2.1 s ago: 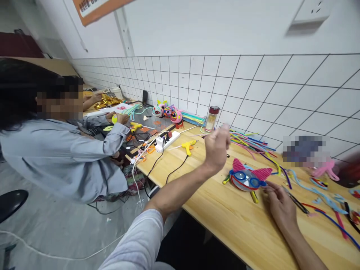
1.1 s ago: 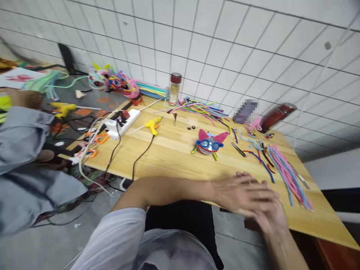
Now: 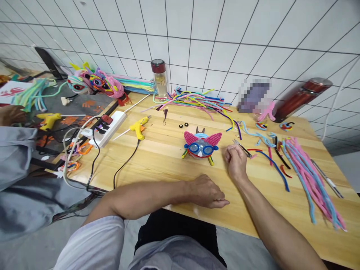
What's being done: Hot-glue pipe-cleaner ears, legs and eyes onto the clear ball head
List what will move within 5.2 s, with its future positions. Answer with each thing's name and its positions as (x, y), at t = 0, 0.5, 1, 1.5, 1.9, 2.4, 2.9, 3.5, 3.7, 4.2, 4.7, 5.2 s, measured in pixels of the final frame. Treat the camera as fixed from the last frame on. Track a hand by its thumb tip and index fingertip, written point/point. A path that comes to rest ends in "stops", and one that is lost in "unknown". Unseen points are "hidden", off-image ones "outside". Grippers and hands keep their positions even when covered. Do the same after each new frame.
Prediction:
small black ring eye: (181, 125) (181, 125) (181, 125) (181, 125) (181, 125) hidden hidden hidden hidden (181, 133) hidden hidden
left hand: (227, 204)/(214, 199) (232, 211)/(221, 204) (244, 229)/(237, 221) (254, 251)/(227, 225) (175, 123)/(174, 125) (180, 127)/(179, 126) (178, 132)/(177, 132) (180, 133)/(180, 134) (181, 134)/(179, 137) (181, 135)/(181, 136) (180, 136)/(177, 140) (179, 136)/(181, 137)
right hand: (227, 145)/(228, 152) (224, 147)/(226, 148) (222, 143)/(224, 147) (221, 145)/(222, 148) (219, 145)/(218, 148) (219, 146)/(217, 149) (218, 146)/(216, 149) (218, 147)/(215, 149) (218, 147)/(215, 149) (218, 147)/(216, 149) (268, 131)/(262, 132) (265, 125)/(265, 126)

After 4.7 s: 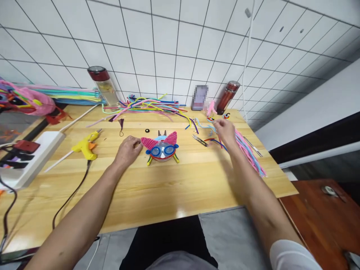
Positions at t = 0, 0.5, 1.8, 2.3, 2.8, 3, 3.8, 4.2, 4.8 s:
yellow hot glue gun: (86, 146) (86, 146) (86, 146) (86, 146) (86, 146) (86, 146) (89, 144) (76, 152) (100, 177)
small black ring eye: hidden hidden (140, 148) (137, 177) (139, 178) (140, 178) (142, 180) stops
left hand: (142, 143)/(140, 148) (141, 144)/(144, 144) (141, 149)/(142, 149) (135, 182)/(140, 170) (140, 177)/(142, 179) (146, 179)/(147, 180) (99, 147)/(94, 151) (93, 163)/(88, 163) (114, 184)/(114, 182)
right hand: (213, 122)/(210, 124) (213, 118)/(213, 119) (205, 152)/(206, 155) (184, 185)/(185, 186) (185, 182)/(185, 182) (187, 180)/(189, 180) (184, 186)/(184, 187) stops

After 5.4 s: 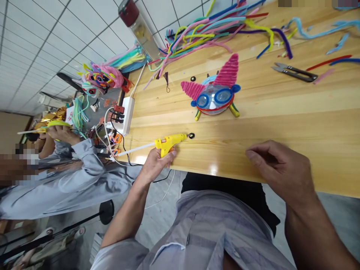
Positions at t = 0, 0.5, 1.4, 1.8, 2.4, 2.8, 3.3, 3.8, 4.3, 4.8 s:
right hand: (247, 151)/(246, 152) (246, 150)/(244, 152) (216, 140)/(217, 146) (215, 141)/(218, 146) (215, 141)/(218, 145) (215, 141)/(218, 145) (215, 141)/(217, 146) (208, 150)/(207, 153) (204, 151)/(202, 154) (204, 150)/(202, 153)

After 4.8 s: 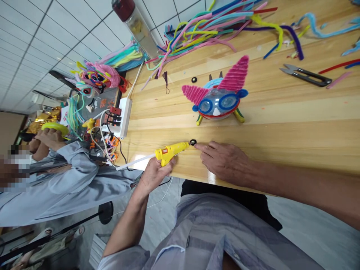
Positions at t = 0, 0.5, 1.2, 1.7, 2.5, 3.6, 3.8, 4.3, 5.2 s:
right hand: (206, 157)/(204, 160) (207, 157)/(204, 160) (204, 157)/(202, 159) (205, 156)/(203, 159) (205, 155)/(202, 159) (204, 155)/(199, 157) stops

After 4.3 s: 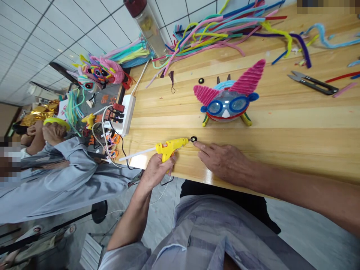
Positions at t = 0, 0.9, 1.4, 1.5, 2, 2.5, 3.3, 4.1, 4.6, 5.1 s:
yellow hot glue gun: (170, 148) (169, 147) (155, 116) (153, 111) stops
small black ring eye: (193, 139) (193, 139) (193, 139) (193, 139) (193, 139) (193, 139) (214, 138) stops
left hand: (179, 157)/(173, 165) (178, 156)/(173, 165) (161, 121)/(162, 129) (158, 114)/(158, 122) (155, 115)/(150, 124) (193, 141)/(196, 137) (212, 139)/(215, 138) (213, 142)/(213, 140) stops
right hand: (208, 155)/(200, 157) (208, 155)/(202, 157) (210, 155)/(201, 156) (210, 155)/(202, 156) (208, 155)/(204, 157) (205, 154)/(206, 157) (218, 137)/(215, 139) (216, 138)/(211, 139) (218, 140)/(215, 139) (217, 139)/(215, 141)

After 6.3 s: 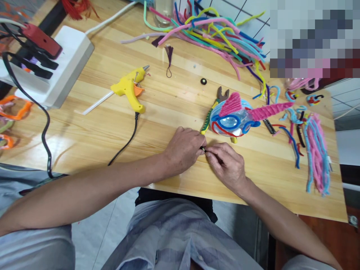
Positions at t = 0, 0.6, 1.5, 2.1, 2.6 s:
clear ball head with pink ears and blue eye rims: (233, 120) (233, 120) (233, 120) (226, 114) (234, 94)
pliers with yellow-green handles: (218, 101) (218, 101) (218, 101) (231, 91) (240, 70)
left hand: (202, 150)/(202, 148) (202, 150)/(202, 149) (206, 142)/(200, 135) (214, 126)/(214, 113) (220, 109)/(221, 90)
right hand: (208, 152)/(203, 150) (210, 153)/(204, 150) (241, 145)/(241, 148) (226, 129)/(230, 127) (229, 111)/(233, 110)

